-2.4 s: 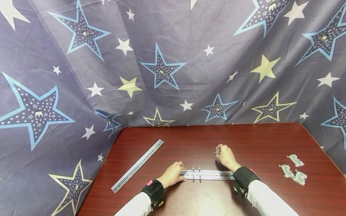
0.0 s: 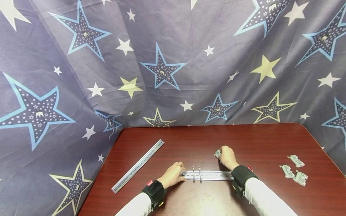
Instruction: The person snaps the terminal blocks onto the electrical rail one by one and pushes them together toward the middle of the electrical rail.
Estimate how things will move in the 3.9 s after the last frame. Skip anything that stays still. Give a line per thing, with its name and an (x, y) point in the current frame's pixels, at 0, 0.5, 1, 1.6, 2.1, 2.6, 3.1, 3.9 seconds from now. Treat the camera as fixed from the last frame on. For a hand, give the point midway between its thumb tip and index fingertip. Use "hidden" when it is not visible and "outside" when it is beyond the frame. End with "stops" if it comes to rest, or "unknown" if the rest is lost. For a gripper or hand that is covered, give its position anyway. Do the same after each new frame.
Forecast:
gray terminal block: (217, 154) (216, 155) (216, 156) (216, 158) (214, 161) (213, 167) (209, 171) (209, 175)
right hand: (213, 154) (211, 154) (211, 154) (211, 156) (209, 157) (208, 163) (205, 168) (204, 172)

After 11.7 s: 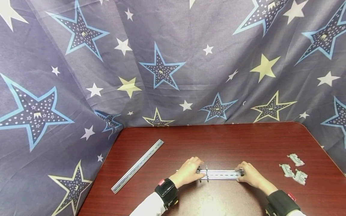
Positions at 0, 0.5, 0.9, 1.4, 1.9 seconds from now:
gray terminal block: (200, 174) (205, 173) (206, 173) (206, 173) (210, 174)
left hand: (197, 169) (201, 170) (201, 171) (202, 172) (206, 172)

